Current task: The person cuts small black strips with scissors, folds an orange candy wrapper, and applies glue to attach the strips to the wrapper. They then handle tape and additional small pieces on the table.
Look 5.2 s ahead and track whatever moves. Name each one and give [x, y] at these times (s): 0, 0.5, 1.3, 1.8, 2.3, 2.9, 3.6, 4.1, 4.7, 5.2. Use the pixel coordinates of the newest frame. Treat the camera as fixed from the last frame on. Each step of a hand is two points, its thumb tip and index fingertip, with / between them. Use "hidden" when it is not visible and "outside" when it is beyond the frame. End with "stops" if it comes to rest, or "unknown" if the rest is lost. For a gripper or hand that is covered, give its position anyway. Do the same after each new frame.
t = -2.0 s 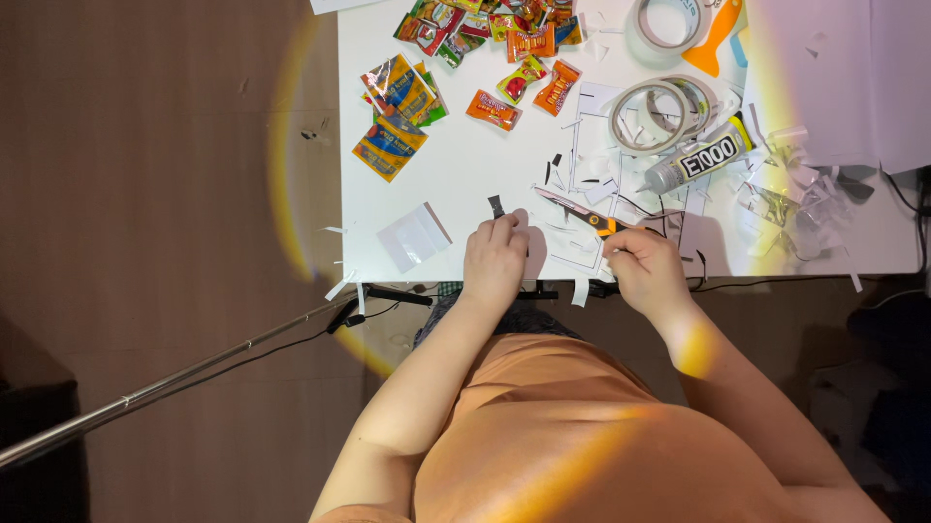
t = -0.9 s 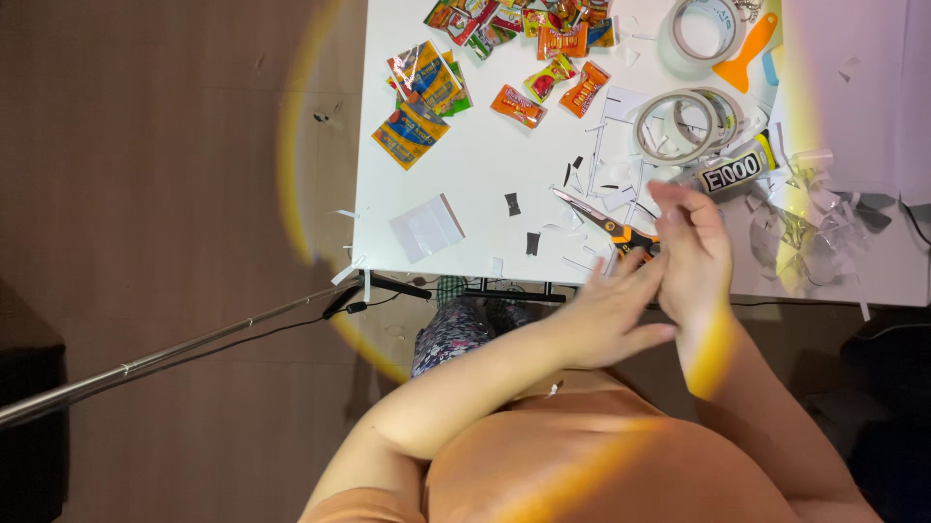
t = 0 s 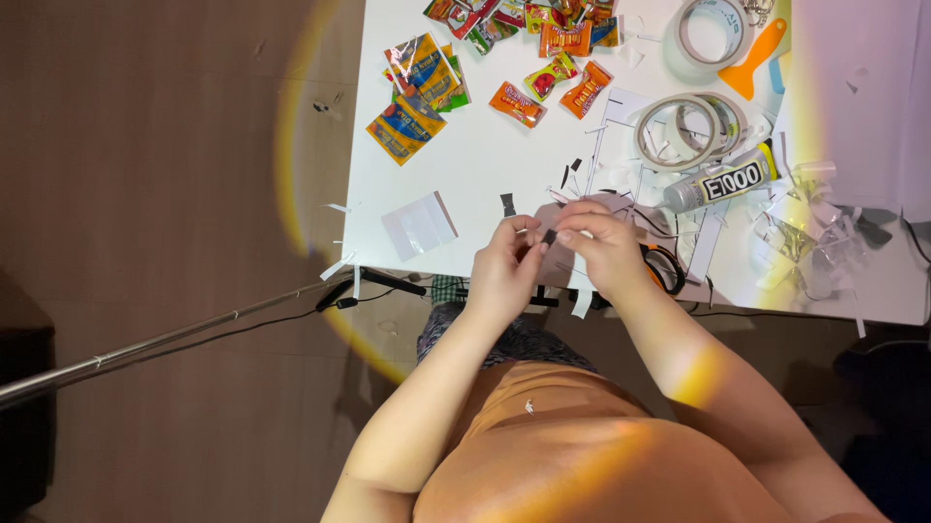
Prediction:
small black strip: [548, 237] [540, 271] [521, 239] [521, 239] [521, 239] [521, 239] [520, 241] [538, 240] [550, 242] [556, 246]
white tape roll: [676, 131] [676, 131] [676, 129] [683, 107] [615, 161] stops
white tape roll with yellow-marked core: [711, 125] [711, 125] [711, 125] [711, 125] [696, 112] [582, 218] [614, 196] [600, 197] [595, 200] [615, 213]
left hand: [541, 249]/[537, 228] [536, 281]/[528, 257] [493, 281]/[489, 269] [549, 291]/[556, 276] [548, 262]/[557, 251] [552, 258]/[547, 239] [532, 260]/[510, 239] [529, 251]/[530, 243] [536, 251]/[544, 235] [554, 251]/[548, 240]
right hand: [558, 230]/[557, 226] [550, 271]/[546, 260] [639, 178]/[637, 163] [695, 136]/[699, 122] [658, 132]/[673, 126] [555, 259]/[568, 246] [582, 237]/[593, 219] [560, 243]/[574, 220] [557, 251]/[571, 233] [568, 243]/[583, 232]

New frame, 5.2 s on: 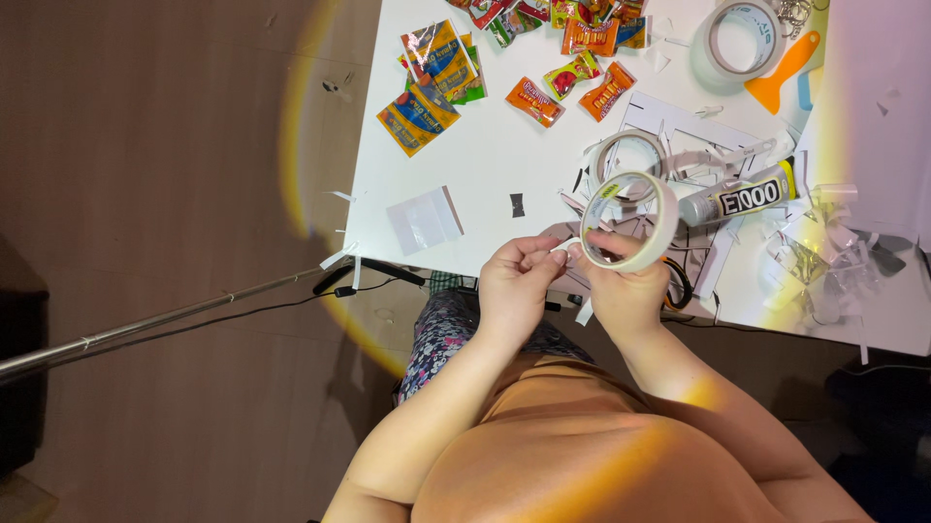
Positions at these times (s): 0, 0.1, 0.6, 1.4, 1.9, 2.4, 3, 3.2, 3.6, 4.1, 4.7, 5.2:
small black strip: [563, 248] [565, 248] [558, 262] [562, 244] [529, 210] [499, 178] stops
small black strip: [516, 205] [516, 205] [516, 205] [516, 205] [516, 205] [516, 205] [520, 203] [527, 208] [567, 239] [558, 252] [567, 251] [576, 245]
white tape roll with yellow-marked core: [628, 221] [637, 216] [612, 215] [643, 216] [642, 218] [636, 219] [667, 193] [663, 197] [630, 194] [600, 198] [629, 200] [637, 213]
left hand: [560, 254]/[555, 241] [562, 254]/[557, 241] [576, 264]/[569, 255] [555, 240]/[558, 246] [501, 191]/[498, 186] [584, 238]/[583, 236] [515, 208]/[504, 196] [519, 220]/[513, 208] [560, 251]/[561, 231] [543, 256]/[557, 236] [563, 260]/[565, 239] [569, 244]/[572, 252]
right hand: [576, 247]/[593, 236] [580, 243]/[596, 235] [573, 257]/[585, 248] [604, 236]/[612, 236] [643, 231]/[623, 229] [603, 239]/[601, 217] [608, 224]/[626, 211] [603, 232]/[624, 214] [578, 240]/[599, 219] [569, 250]/[583, 231] [577, 243]/[593, 228] [586, 245]/[597, 241]

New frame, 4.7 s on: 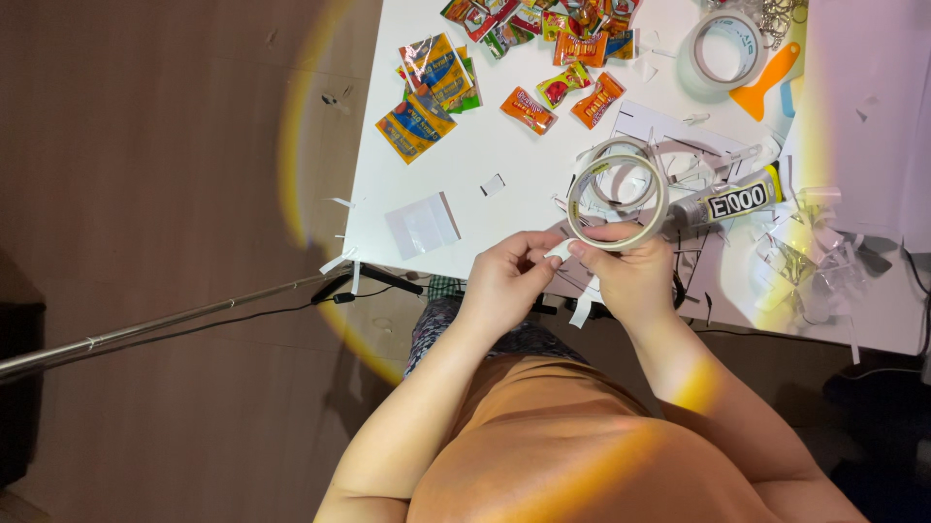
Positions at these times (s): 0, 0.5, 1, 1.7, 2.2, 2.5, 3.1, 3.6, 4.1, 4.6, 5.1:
small black strip: [559, 253] [568, 246] [583, 226] [532, 221] [541, 224] [528, 198] [510, 184] stops
white tape roll with yellow-marked core: [617, 202] [623, 214] [634, 196] [665, 136] stops
E7000 glue tube: [730, 200] [730, 200] [730, 200] [730, 200] [730, 200] [730, 200] [730, 200] [741, 190] [743, 223] [697, 258] [717, 185]
red and green wrapper with white back: [422, 225] [422, 225] [422, 225] [422, 225] [422, 225] [422, 225] [422, 225] [440, 222] [449, 221] [459, 219] [459, 219]
orange candy wrapper: [528, 110] [528, 110] [528, 110] [528, 110] [528, 110] [528, 110] [528, 110] [528, 110] [528, 110] [536, 118] [551, 131]
left hand: [555, 261]/[556, 241] [561, 246]/[564, 253] [575, 222]/[583, 231] [523, 205]/[542, 204] [534, 215]/[528, 224] [490, 237]/[489, 223] [385, 246]/[383, 222] [428, 229]/[439, 211] [483, 184]/[504, 147] [517, 125]/[536, 96] [545, 143]/[563, 107]
right hand: [568, 245]/[584, 231] [578, 246]/[587, 242] [595, 221]/[594, 230] [640, 170]/[658, 171] [548, 224]/[551, 212] [541, 192]/[535, 185] [675, 168]/[701, 157] [748, 181]/[791, 178] [779, 217]/[731, 178] [710, 244]/[711, 237] [694, 197]/[744, 165]

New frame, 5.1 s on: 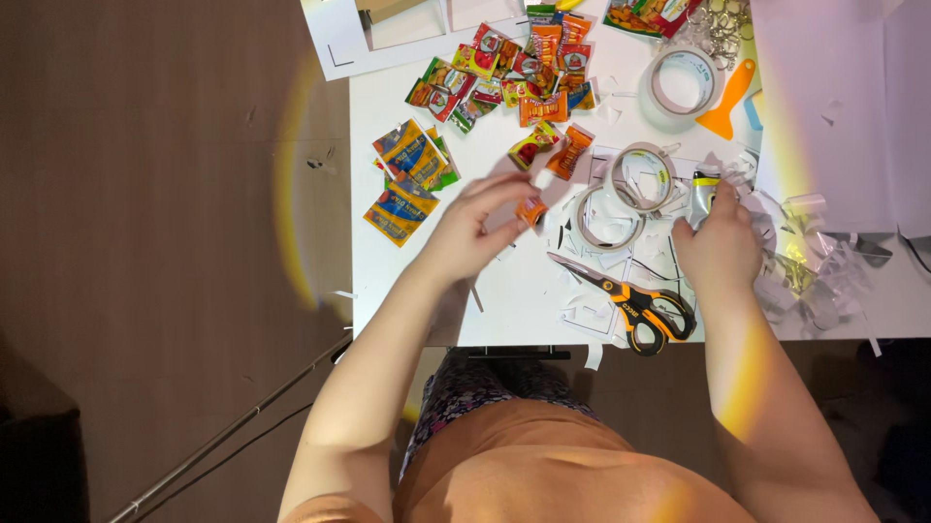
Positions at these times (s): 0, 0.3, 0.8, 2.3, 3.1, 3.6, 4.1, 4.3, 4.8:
white tape roll with yellow-marked core: [642, 177] [642, 177] hidden [657, 142] [671, 154] stops
E7000 glue tube: [703, 203] [705, 196] [715, 205] [715, 205] [715, 205] [719, 190] [743, 250] [699, 270] [599, 306]
red and green wrapper with white back: [458, 305] [458, 305] [458, 305] [458, 305] [446, 300] [483, 319] [484, 327] [488, 313] [496, 299]
orange candy wrapper: [529, 212] [529, 244] [505, 255] [493, 145] stops
orange candy wrapper: [569, 151] [569, 151] [565, 155] [581, 103] [581, 103] [581, 103] [581, 103] [581, 103] hidden
left hand: [526, 223]/[537, 188] [525, 261]/[532, 222] [497, 276]/[503, 238] [472, 248]/[484, 222] [434, 341]/[436, 318] [465, 342]/[482, 332] [464, 342]/[462, 315] [469, 337]/[480, 322] [479, 319]/[483, 302]
right hand: [682, 225]/[724, 186] [679, 210]/[734, 177] [594, 164]/[573, 136] [625, 182]/[620, 157] [545, 319]/[542, 308] [699, 219]/[725, 206] [762, 265]/[718, 234] [704, 305]/[685, 269] [568, 331]/[578, 304]

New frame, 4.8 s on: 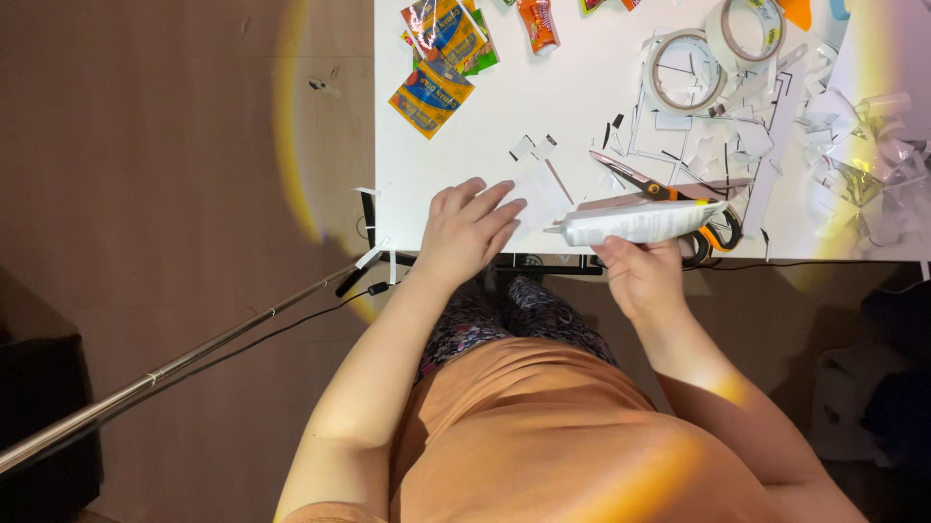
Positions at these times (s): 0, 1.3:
E7000 glue tube: [637, 222] [605, 229]
right hand: [609, 240]/[623, 209] [573, 234]/[593, 208]

